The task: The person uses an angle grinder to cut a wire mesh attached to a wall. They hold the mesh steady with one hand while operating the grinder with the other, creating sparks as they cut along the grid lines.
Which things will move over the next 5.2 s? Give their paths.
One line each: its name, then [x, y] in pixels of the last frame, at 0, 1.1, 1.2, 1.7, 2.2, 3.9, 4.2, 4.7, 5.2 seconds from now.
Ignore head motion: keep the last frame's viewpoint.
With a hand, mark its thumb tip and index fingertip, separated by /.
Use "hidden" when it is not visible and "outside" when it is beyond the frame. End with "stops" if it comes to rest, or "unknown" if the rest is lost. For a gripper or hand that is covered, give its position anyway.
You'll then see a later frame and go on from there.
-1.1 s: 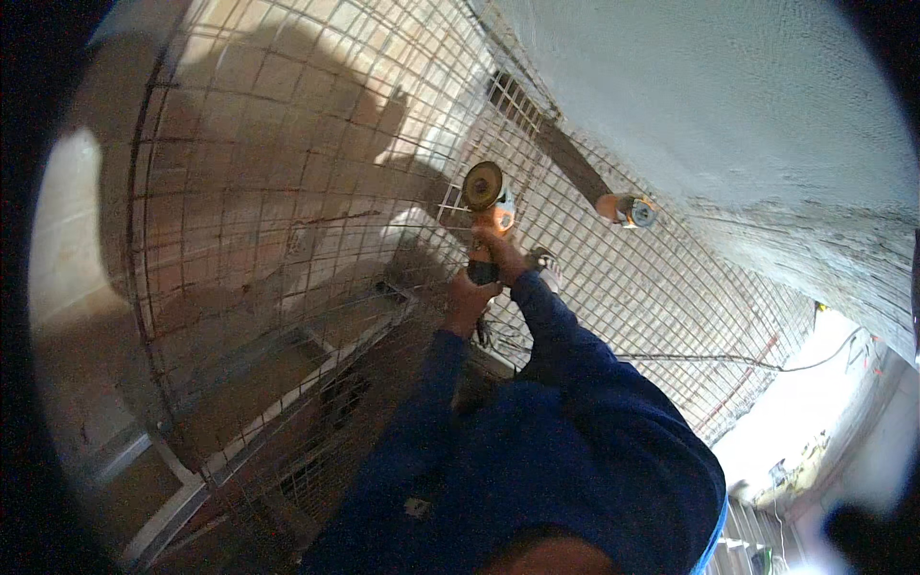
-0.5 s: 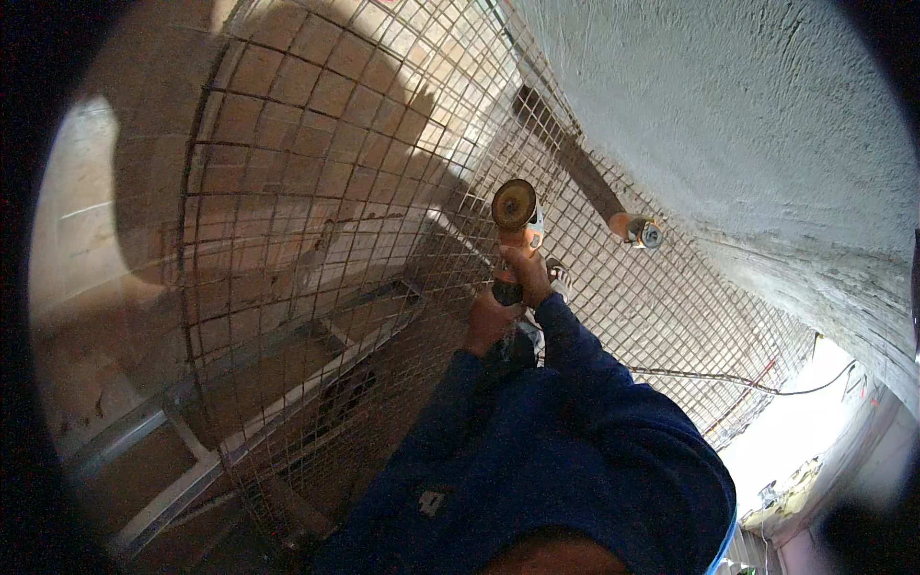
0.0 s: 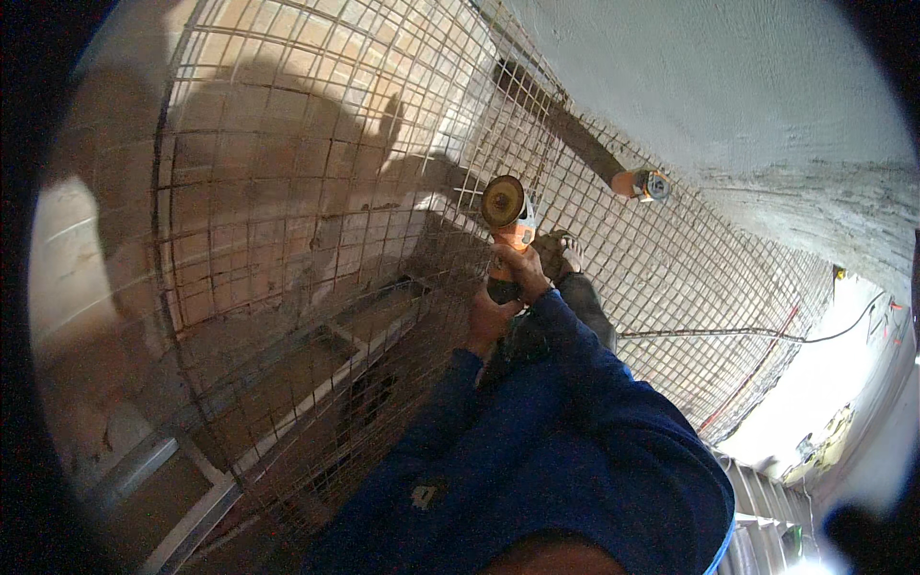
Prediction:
orange angle grinder: [507, 234] [493, 145] [493, 145] [492, 149] [514, 200] [522, 220] [524, 214] [513, 194] [509, 217]
left hand: [524, 300]/[505, 284] [515, 205]/[495, 204] [517, 206]/[498, 203] [514, 207]/[497, 207] [528, 263]/[504, 248] [536, 287]/[518, 279] [536, 278]/[516, 272] [527, 255]/[512, 252] [525, 271]/[500, 259]
right hand: [498, 245]/[498, 241] [485, 150]/[483, 154] [483, 151]/[482, 154] [481, 159]/[482, 162] [502, 211]/[502, 206] [512, 233]/[511, 225] [514, 228]/[512, 218] [504, 205]/[501, 202] [498, 227]/[497, 221]

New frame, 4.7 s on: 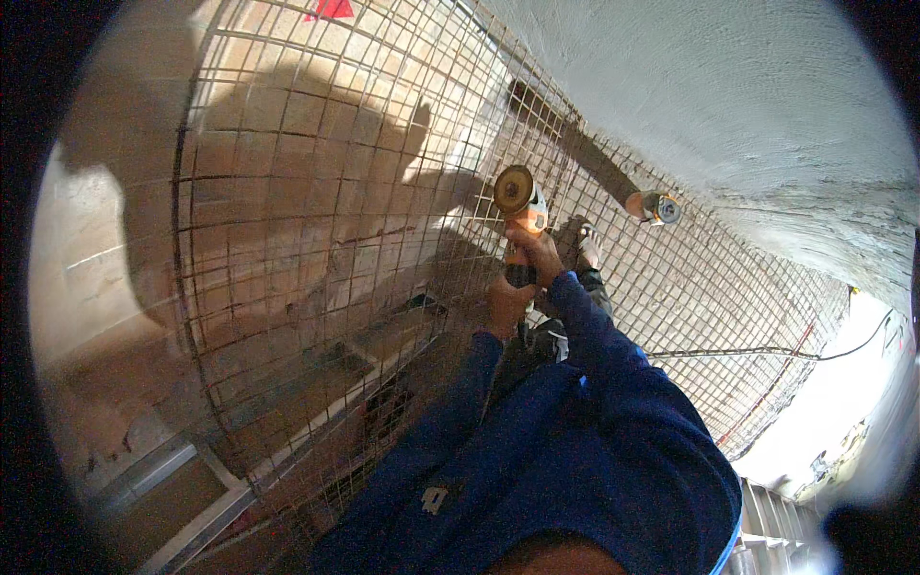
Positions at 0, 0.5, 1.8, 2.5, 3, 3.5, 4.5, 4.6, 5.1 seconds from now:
orange angle grinder: [522, 223] [520, 244] [500, 178] [498, 177] [496, 176] [497, 177] [530, 225] [545, 246] [562, 262]
left hand: [536, 283]/[521, 279] [535, 298]/[511, 285] [520, 236]/[507, 233] [518, 236]/[504, 232] [521, 232]/[507, 231] [521, 241]/[511, 238] [540, 286]/[523, 280] [548, 311]/[530, 299] [561, 340]/[544, 323]
right hand: [513, 234]/[511, 230] [508, 255]/[508, 248] [490, 189]/[490, 191] [487, 195]/[488, 195] [487, 185]/[481, 188] [484, 195]/[486, 188] [517, 231]/[516, 228] [535, 260]/[531, 252] [580, 266]/[557, 259]

